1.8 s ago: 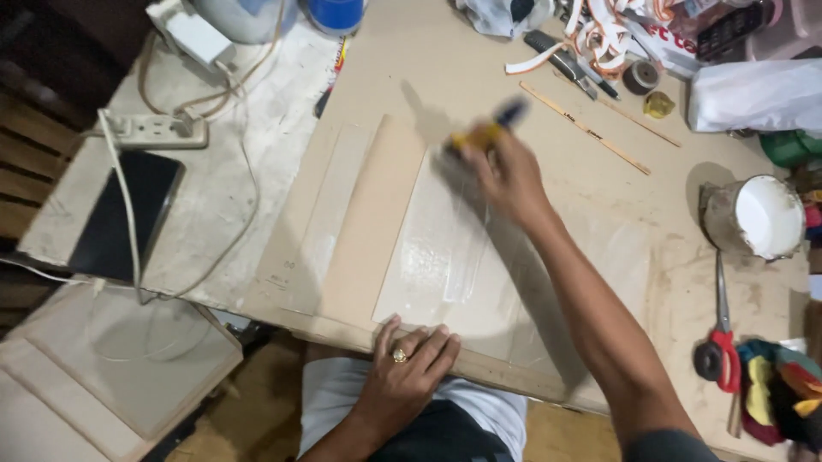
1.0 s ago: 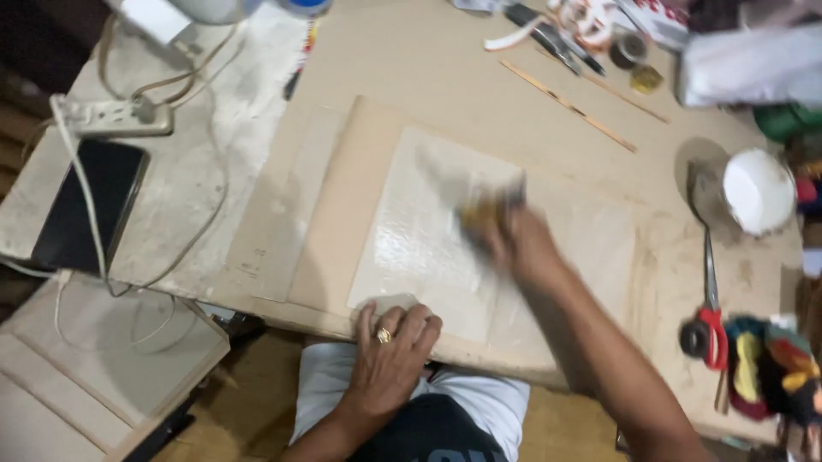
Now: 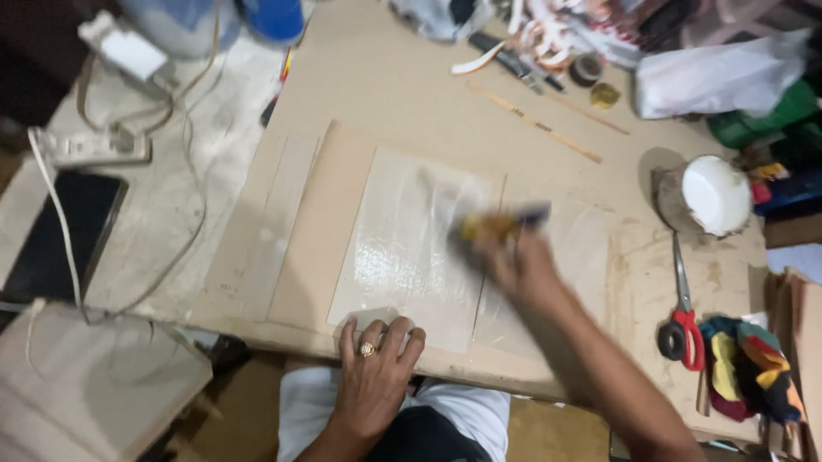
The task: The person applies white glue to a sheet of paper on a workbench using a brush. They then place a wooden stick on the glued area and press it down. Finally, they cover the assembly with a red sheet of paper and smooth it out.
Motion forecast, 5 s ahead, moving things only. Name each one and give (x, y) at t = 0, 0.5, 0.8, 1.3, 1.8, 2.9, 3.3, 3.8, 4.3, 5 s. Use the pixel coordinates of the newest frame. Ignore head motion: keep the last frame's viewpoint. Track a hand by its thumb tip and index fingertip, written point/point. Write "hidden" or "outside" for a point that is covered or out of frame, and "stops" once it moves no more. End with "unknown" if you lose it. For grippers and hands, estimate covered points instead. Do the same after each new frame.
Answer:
yellow and blue paintbrush: (495, 225) (443, 238) (454, 141) (502, 176) (422, 195) (363, 353) (346, 357) (407, 297) (435, 310) (423, 342)
left hand: (399, 364)/(416, 336) (406, 373)/(415, 336) (398, 366)/(414, 338) (405, 357)/(415, 335) (402, 358)/(416, 336) (383, 199)/(401, 209) (382, 186)/(389, 197) (387, 188)/(394, 189) (372, 190)/(374, 209) (380, 236)/(380, 215)
right hand: (480, 236)/(475, 243) (450, 246)/(439, 241) (455, 155)/(453, 162) (496, 198)/(487, 187) (420, 205)/(412, 204) (369, 345)/(357, 336) (365, 344)/(360, 344) (407, 331)/(387, 299) (432, 316)/(421, 302) (441, 336)/(428, 346)

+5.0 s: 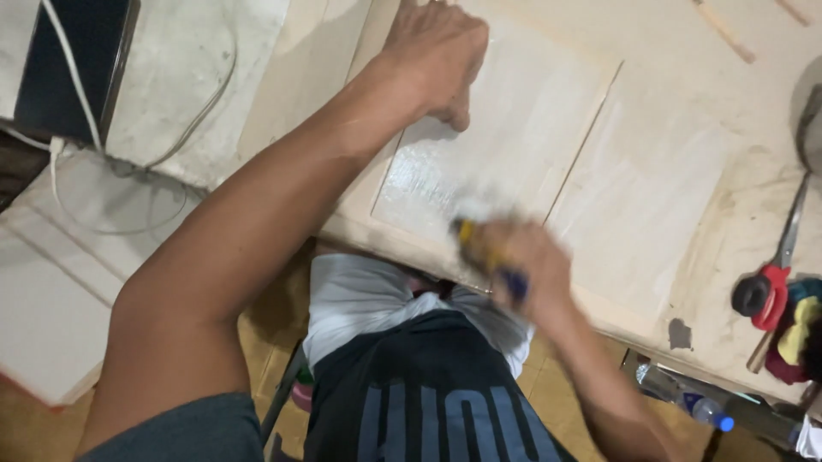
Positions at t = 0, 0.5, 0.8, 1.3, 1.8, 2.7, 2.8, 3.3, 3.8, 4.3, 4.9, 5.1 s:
yellow and blue paintbrush: (485, 253) (551, 149) (557, 225) (594, 133) (621, 203) (580, 235) (583, 184) (671, 273) (633, 46) outside outside outside
rectangular cardboard panel: (501, 135) (501, 135) (501, 135) (501, 135) (501, 135) (501, 135) (501, 135) (493, 152) (508, 137) (503, 135) (491, 137) (489, 145)
left hand: (445, 119)/(450, 91) (449, 133)/(445, 95) (446, 135)/(442, 94) (452, 142)/(444, 98) (456, 139)/(446, 104) (453, 132)/(459, 104) (462, 136)/(461, 104) (456, 146)/(447, 93) (449, 149)/(457, 94) (449, 154)/(459, 97) (449, 145)/(440, 125) (447, 166)/(435, 138)
right hand: (513, 251)/(487, 258) (536, 165)/(536, 162) (532, 232)/(522, 238) (568, 155)/(568, 140) (578, 211)/(580, 196) (531, 240)/(532, 221) (551, 191)/(552, 175) (615, 281)/(624, 266) (595, 76)/(600, 56) (580, 33)/(591, 8) (472, 16)/outside outside

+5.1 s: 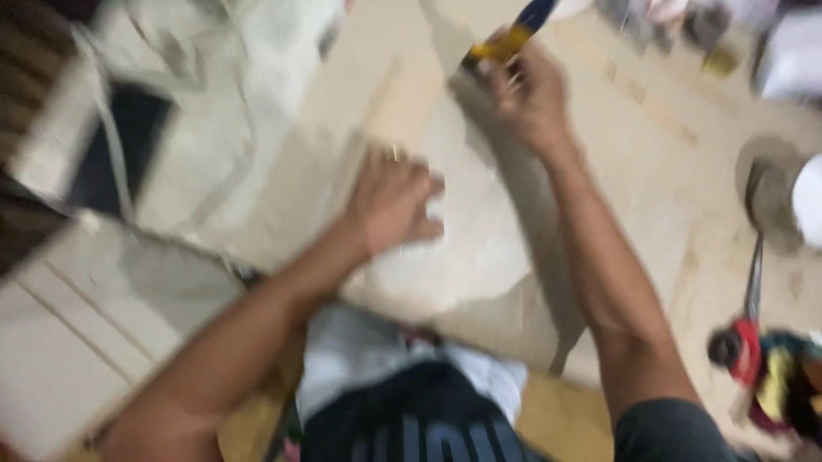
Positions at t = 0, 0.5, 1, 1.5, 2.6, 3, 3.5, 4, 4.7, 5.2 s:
yellow and blue paintbrush: (505, 44) (570, 356) (792, 239) outside outside (707, 345) outside (813, 253) outside outside
rectangular cardboard panel: (636, 263) (636, 263) (636, 263) (636, 263) (636, 263) (636, 263) (636, 263) (636, 263) (618, 271) outside
rectangular cardboard panel: (469, 212) (477, 215) (488, 230) (513, 232) (523, 225) (523, 224) (509, 220) (494, 228) (497, 230) (485, 222)
left hand: (434, 225)/(423, 200) (434, 211)/(421, 197) (437, 220)/(431, 184) (508, 272)/(519, 222) (504, 273)/(544, 227) (507, 268)/(544, 235) (507, 274)/(544, 229) (509, 278)/(525, 219) (512, 281)/(544, 232) (501, 277)/(515, 222)
right hand: (488, 66)/(486, 51) (560, 348)/(558, 338) (802, 243)/(776, 244) (711, 288)/(709, 267) (770, 269)/(765, 265) (654, 339)/(651, 321) outside (802, 249)/(777, 247) (688, 276)/(682, 266) outside/(812, 373)

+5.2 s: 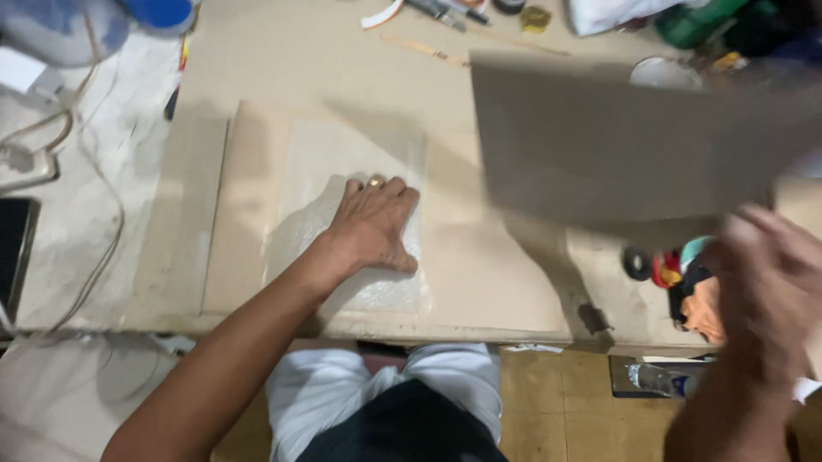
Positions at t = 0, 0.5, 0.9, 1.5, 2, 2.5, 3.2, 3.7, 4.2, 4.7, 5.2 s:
rectangular cardboard panel: (629, 148) (515, 248) (495, 230) (491, 226) (492, 222) (493, 217) (490, 219) (491, 229) stops
left hand: (407, 268)/(406, 214) (405, 268)/(415, 205) (401, 262)/(425, 199) (400, 262)/(426, 197) (409, 267)/(423, 205) (408, 269)/(421, 208) (412, 270)/(423, 200) (403, 266)/(424, 200) (405, 267)/(407, 183) (265, 237)/(243, 204) (273, 230)/(250, 198)
right hand: (707, 234)/(702, 253) (588, 244)/(592, 228) (563, 227)/(568, 213) (560, 224)/(566, 208) (555, 227)/(562, 214) (546, 225)/(564, 210) (546, 224)/(562, 212) (542, 231)/(562, 217) (530, 233)/(550, 219) (572, 223)/(568, 219) (563, 230)/(556, 228)

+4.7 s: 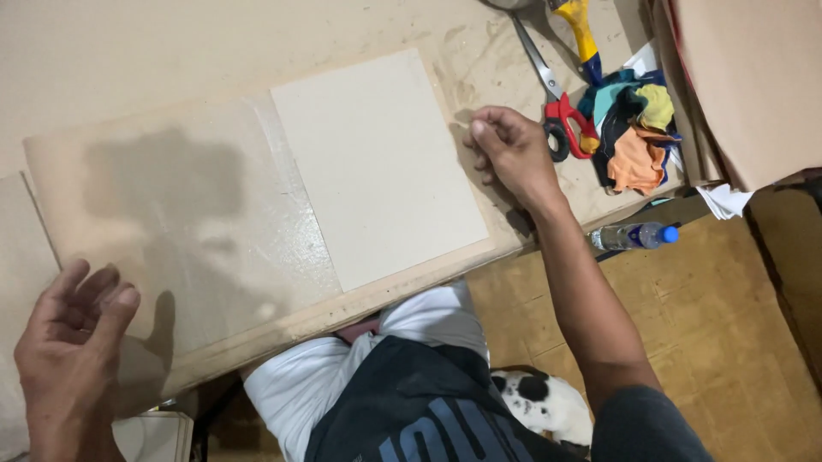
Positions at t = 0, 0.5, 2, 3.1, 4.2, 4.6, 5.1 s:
narrow cardboard strip: (26, 250) (26, 250) (27, 292) (280, 250) (238, 222) (159, 281) (170, 270)
flat wooden stick with black writing: outside outside outside outside (320, 245) (296, 194) (320, 189)
left hand: (129, 290)/(86, 262) (131, 279)/(94, 251) (129, 287)/(66, 277) (302, 273)/(300, 237) (260, 238)/(266, 220) (195, 315)/(201, 281) (209, 299)/(212, 278)
right hand: (470, 126)/(467, 122) (463, 138)/(458, 137) (350, 174)/(347, 130) (378, 12)/(363, 3) (355, 258)/(345, 240) (304, 260)/(291, 212) (329, 249)/(317, 206)

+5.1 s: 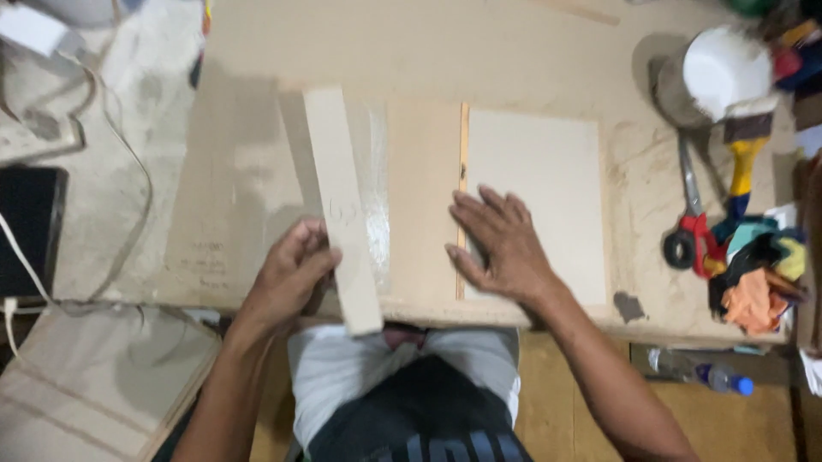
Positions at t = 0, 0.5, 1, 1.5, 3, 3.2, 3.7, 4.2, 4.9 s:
narrow cardboard strip: (343, 210) (434, 187) (447, 192) (446, 196) (444, 198) (445, 199) (444, 205) (445, 201) (447, 194)
left hand: (339, 248)/(341, 232) (417, 216)/(414, 205) (436, 221)/(431, 212) (436, 223)/(431, 212) (439, 179)/(445, 152) (445, 184)/(451, 159) (459, 198)/(460, 142) (461, 158)/(445, 134) (429, 273)/(442, 181)
right hand: (452, 253)/(452, 212) (461, 273)/(461, 231) (463, 268)/(463, 239) (463, 268)/(463, 238) (450, 294)/(457, 241) (451, 293)/(458, 240) (451, 290)/(457, 241) (465, 264)/(458, 250) (466, 264)/(460, 250)

